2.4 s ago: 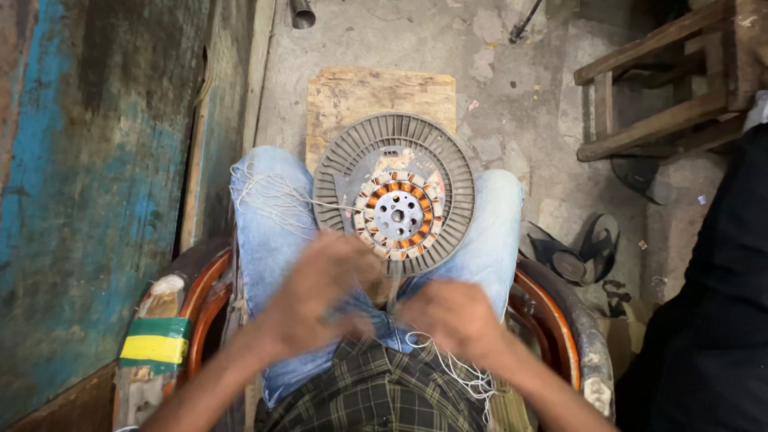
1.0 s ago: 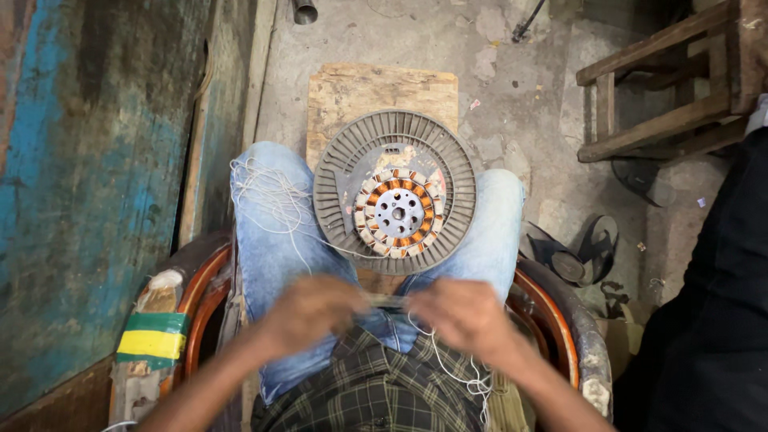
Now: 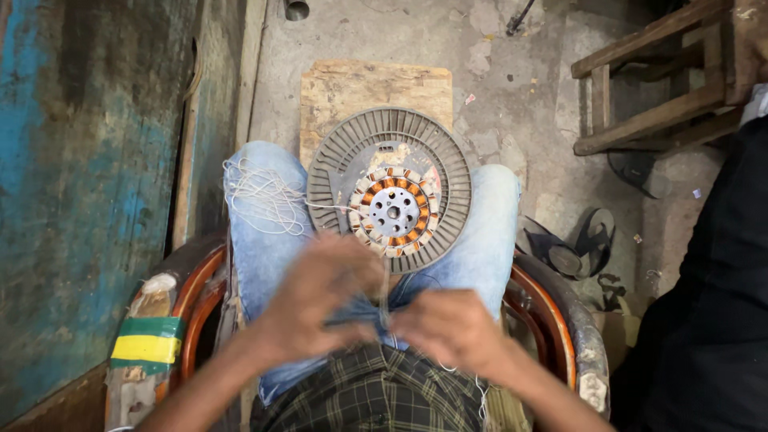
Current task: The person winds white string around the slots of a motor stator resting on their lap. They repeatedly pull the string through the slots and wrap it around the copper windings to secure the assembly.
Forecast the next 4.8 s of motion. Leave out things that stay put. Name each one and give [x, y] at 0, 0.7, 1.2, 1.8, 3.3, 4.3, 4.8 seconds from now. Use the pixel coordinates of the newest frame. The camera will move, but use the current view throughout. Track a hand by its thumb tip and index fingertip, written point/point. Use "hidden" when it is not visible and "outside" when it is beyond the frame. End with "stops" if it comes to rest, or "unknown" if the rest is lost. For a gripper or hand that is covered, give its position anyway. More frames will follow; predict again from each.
left hand: [368, 332]/[367, 278] [385, 334]/[385, 317] [354, 311]/[344, 257] [359, 305]/[346, 250] [254, 214]/[274, 215] [244, 209]/[252, 206] [341, 360]/[333, 363]
right hand: [405, 330]/[400, 320] [386, 338]/[388, 328] [412, 329]/[407, 314] [411, 319]/[411, 312] [490, 244]/[490, 237] [485, 239]/[488, 227] [561, 201]/[562, 190]

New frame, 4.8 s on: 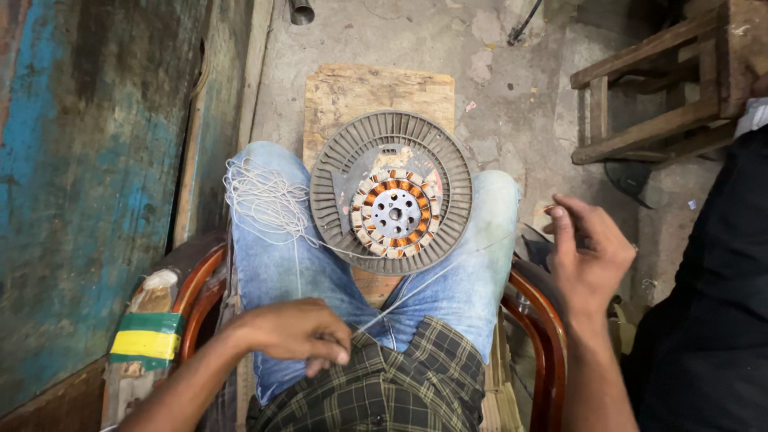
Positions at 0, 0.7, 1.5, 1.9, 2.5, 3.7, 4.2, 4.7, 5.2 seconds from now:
left hand: [339, 359]/[331, 363] [372, 324]/[370, 292] [377, 279]/[374, 275] [389, 277]/[383, 278] [391, 270]/[390, 267] [375, 262]/[374, 244] [377, 268]/[375, 245] [368, 268]/[377, 249] [362, 257]/[371, 236]
right hand: [559, 206]/[561, 195] [408, 308]/[406, 295] [410, 295]/[413, 280] [402, 273]/[409, 262] [421, 259]/[429, 257] [420, 232]/[428, 233] [413, 239]/[422, 241] [418, 231]/[424, 234] [422, 220]/[426, 220]

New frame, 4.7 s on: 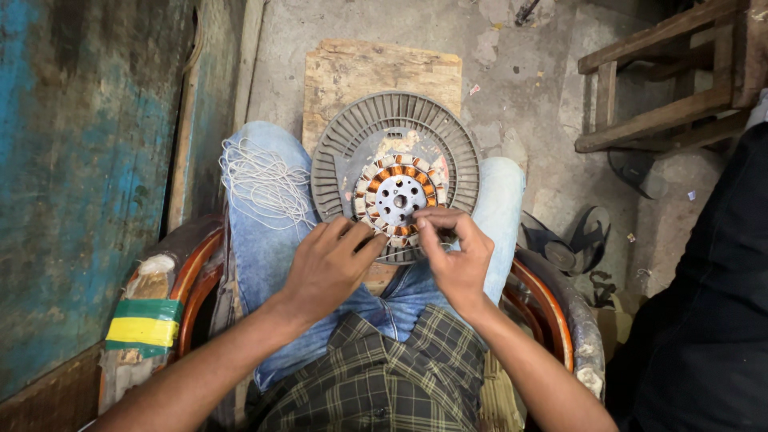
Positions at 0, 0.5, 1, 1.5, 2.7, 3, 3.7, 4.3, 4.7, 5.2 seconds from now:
left hand: [371, 257]/[380, 238] [364, 246]/[374, 225] [377, 256]/[388, 238] [387, 255]/[388, 237] [386, 354]/[388, 354] [379, 354]/[399, 351] [396, 276]/[403, 286] [404, 286]/[402, 288] [401, 270]/[397, 277] [405, 286]/[404, 302]
right hand: [423, 220]/[429, 223] [427, 209]/[430, 208] [415, 208]/[420, 207] [410, 218]/[413, 209] [416, 298]/[411, 273] [420, 310]/[406, 289] [627, 383]/[608, 381] [546, 230]/[555, 211] [434, 273]/[431, 265] [419, 387]/[420, 383]

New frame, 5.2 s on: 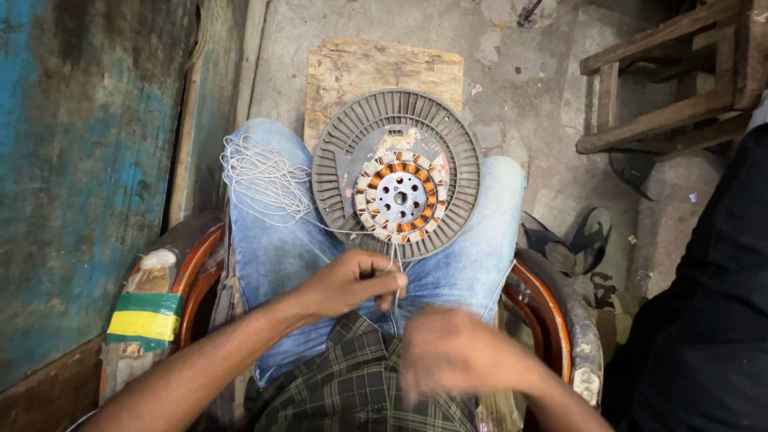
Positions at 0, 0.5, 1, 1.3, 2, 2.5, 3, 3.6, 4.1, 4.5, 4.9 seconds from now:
white string: [274, 187] [272, 189] [274, 187] [274, 187] [392, 268] [401, 268] [396, 287] [395, 304] [408, 352] [394, 332] [411, 358]
left hand: [404, 283]/[403, 299] [403, 285]/[399, 300] [406, 311]/[405, 314] [414, 316]/[410, 327] [407, 292]/[399, 304] [400, 310]/[409, 297] [400, 362]/[396, 367] [405, 289]/[402, 296] [405, 350]/[403, 351] [403, 289]/[401, 297] [411, 338]/[404, 341]
right hand: [416, 383]/[417, 379] [423, 297]/[416, 297] [425, 269]/[418, 272] [420, 280]/[413, 276] [415, 287]/[403, 268] [426, 368]/[415, 360] [415, 269]/[404, 265] [421, 418]/[417, 402] [413, 276]/[404, 268] [417, 390]/[416, 379] [409, 271]/[399, 267]

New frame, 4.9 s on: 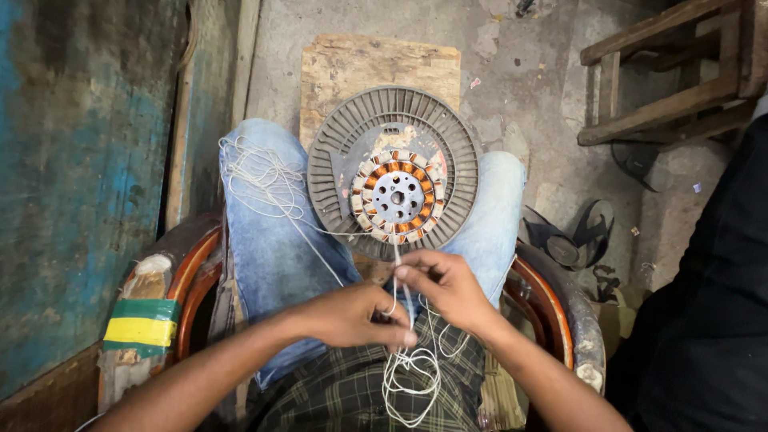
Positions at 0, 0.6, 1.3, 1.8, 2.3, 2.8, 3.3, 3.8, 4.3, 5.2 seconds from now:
white string: [410, 360] [409, 360] [395, 334] [408, 364] [409, 370] [399, 347] [411, 375] [398, 346] [411, 375] [412, 377]
left hand: [410, 340]/[404, 342] [404, 291]/[397, 305] [397, 270]/[401, 278] [408, 327]/[403, 329] [408, 354]/[408, 352] [396, 261]/[407, 274] [410, 362]/[407, 355] [406, 289]/[401, 301] [417, 319]/[414, 324] [416, 345]/[392, 339]
right hand: [407, 272]/[397, 268] [413, 271]/[430, 284] [405, 415]/[414, 401] [415, 294]/[405, 289] [416, 271]/[415, 278] outside/[451, 427] [399, 272]/[393, 268] [428, 429]/[435, 414] [415, 275]/[405, 267] [401, 282]/[395, 276]

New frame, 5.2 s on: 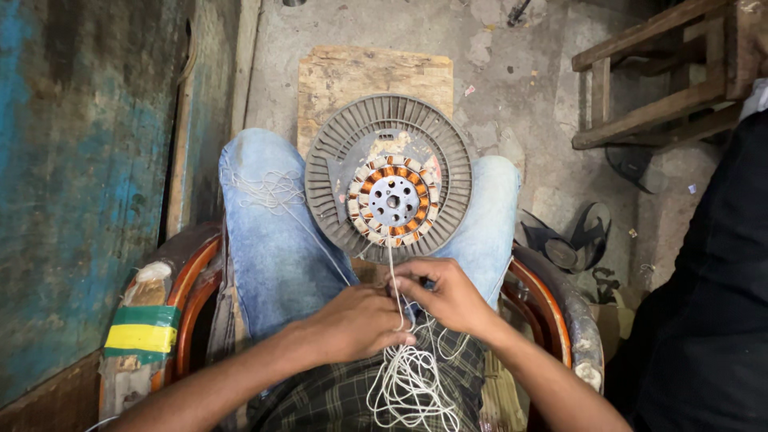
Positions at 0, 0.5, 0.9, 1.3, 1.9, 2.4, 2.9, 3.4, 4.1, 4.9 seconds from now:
white string: [410, 378] [394, 357] [411, 372] [394, 356] [406, 376] [427, 376] [406, 352] [425, 379] [434, 377] [424, 377]
left hand: [414, 346]/[391, 341] [398, 280]/[401, 289] [408, 327]/[399, 336] [405, 293]/[407, 302] [397, 275]/[400, 286] [398, 394]/[391, 391] [395, 266]/[400, 275] [411, 355]/[411, 351] [414, 384]/[404, 381] [411, 337]/[404, 338]
right hand: [398, 283]/[392, 278] [424, 398]/[429, 399] [410, 291]/[402, 289] [432, 412]/[438, 401] [446, 364]/[439, 371] [400, 277]/[391, 271] outside/[455, 427] [405, 281]/[396, 276] [403, 276]/[398, 268] [410, 268]/[405, 272]

